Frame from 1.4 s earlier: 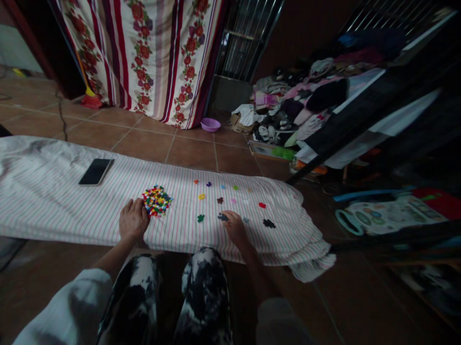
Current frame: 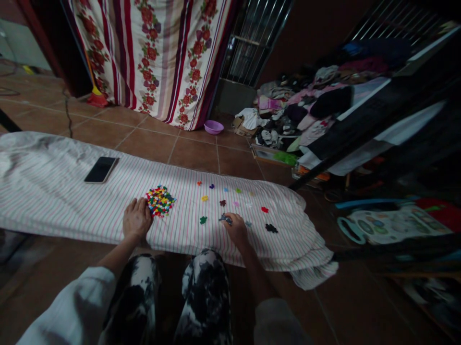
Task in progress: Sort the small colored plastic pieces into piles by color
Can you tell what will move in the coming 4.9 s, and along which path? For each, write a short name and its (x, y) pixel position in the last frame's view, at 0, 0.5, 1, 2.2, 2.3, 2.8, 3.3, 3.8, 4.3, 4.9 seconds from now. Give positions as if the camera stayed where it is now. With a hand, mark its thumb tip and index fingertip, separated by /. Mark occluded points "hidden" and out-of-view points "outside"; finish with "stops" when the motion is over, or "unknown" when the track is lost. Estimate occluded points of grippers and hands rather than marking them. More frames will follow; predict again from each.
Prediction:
small beige plastic piece: hidden hidden hidden hidden hidden hidden hidden (171, 207) (217, 196) (240, 192)
right hand: (226, 220)/(223, 216) (221, 219)/(219, 218) (227, 225)/(227, 217) (224, 219)/(222, 214) (219, 216)/(215, 213) (171, 215)/(168, 214) (170, 214)/(166, 212) (172, 211)/(169, 212) (219, 199)/(216, 196) (242, 194)/(238, 193)

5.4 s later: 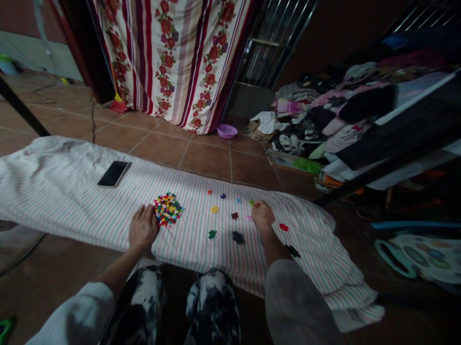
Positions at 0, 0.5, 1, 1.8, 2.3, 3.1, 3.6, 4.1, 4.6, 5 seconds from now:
small pink plastic piece: hidden hidden (180, 211) (202, 208) (248, 211) (249, 215) hidden hidden hidden hidden
right hand: (257, 206)/(254, 205) (208, 206)/(204, 205) (182, 216)/(179, 214) (204, 213)/(200, 210) (250, 215)/(246, 211) (252, 219)/(246, 213) (251, 215)/(246, 211) (197, 214)/(193, 211) (179, 218)/(176, 215) (182, 218)/(178, 214)

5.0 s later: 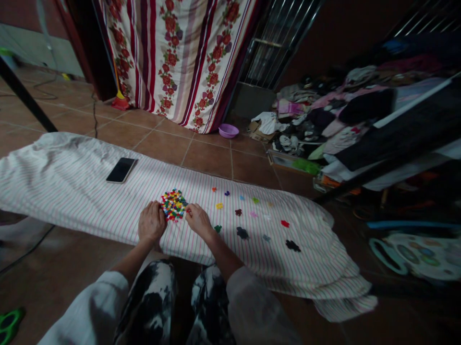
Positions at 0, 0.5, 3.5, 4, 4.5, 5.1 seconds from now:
small red plastic piece: (186, 208) (197, 206) (283, 223) hidden hidden hidden
right hand: (189, 214)/(185, 210) (199, 211)/(195, 207) (291, 225)/(286, 220) (225, 209)/(221, 203) (217, 208)/(213, 206) (214, 207)/(212, 204)

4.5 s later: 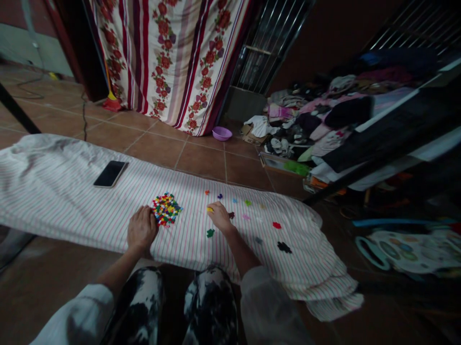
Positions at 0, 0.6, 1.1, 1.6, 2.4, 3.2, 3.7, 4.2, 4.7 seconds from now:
right hand: (210, 211)/(206, 209) (207, 211)/(205, 207) (232, 217)/(232, 209) (229, 218)/(224, 214) (226, 217)/(221, 212) (242, 217)/(240, 215) (240, 219)/(237, 215) (257, 218)/(253, 213) (256, 221)/(252, 218)

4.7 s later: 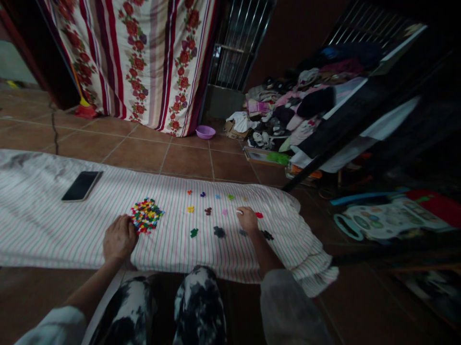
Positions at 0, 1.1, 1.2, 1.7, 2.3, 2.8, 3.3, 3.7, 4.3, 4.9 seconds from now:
small red plastic piece: hidden hidden hidden hidden hidden hidden hidden hidden (157, 227) (171, 223)
left hand: (132, 225)/(133, 220) (133, 225)/(134, 219) (132, 225)/(133, 218) (132, 224)/(132, 218) (132, 224)/(132, 218) (132, 224)/(132, 218) (129, 225)/(131, 217) (128, 224)/(131, 216) (128, 225)/(130, 217) (137, 237)/(122, 224)
right hand: (240, 213)/(236, 211) (258, 215)/(256, 212) (258, 215)/(255, 213) (252, 215)/(248, 214) (251, 216)/(248, 213) (256, 214)/(252, 210) (198, 210)/(195, 209) (157, 230)/(154, 228) (158, 228)/(156, 226) (173, 226)/(170, 223)

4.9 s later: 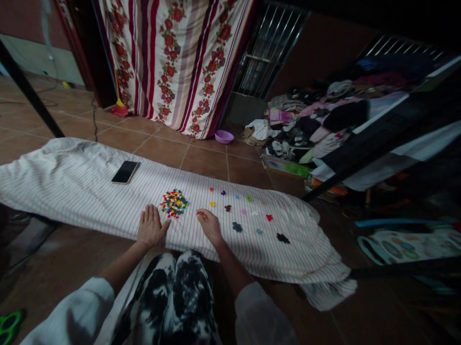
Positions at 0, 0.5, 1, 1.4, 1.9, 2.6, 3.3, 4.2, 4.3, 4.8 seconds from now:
small red plastic piece: (197, 213) (244, 218) (274, 219) (272, 219) hidden hidden hidden hidden hidden hidden
small red plastic piece: hidden hidden hidden hidden hidden hidden (176, 219) (237, 213) (248, 215) (271, 220)
right hand: (199, 215)/(196, 213) (246, 221)/(243, 217) (279, 222)/(275, 220) (276, 220)/(272, 218) (273, 215)/(268, 211) (180, 219)/(180, 217) (177, 218)/(178, 217) (239, 217)/(237, 214) (249, 218)/(247, 215) (276, 223)/(273, 222)

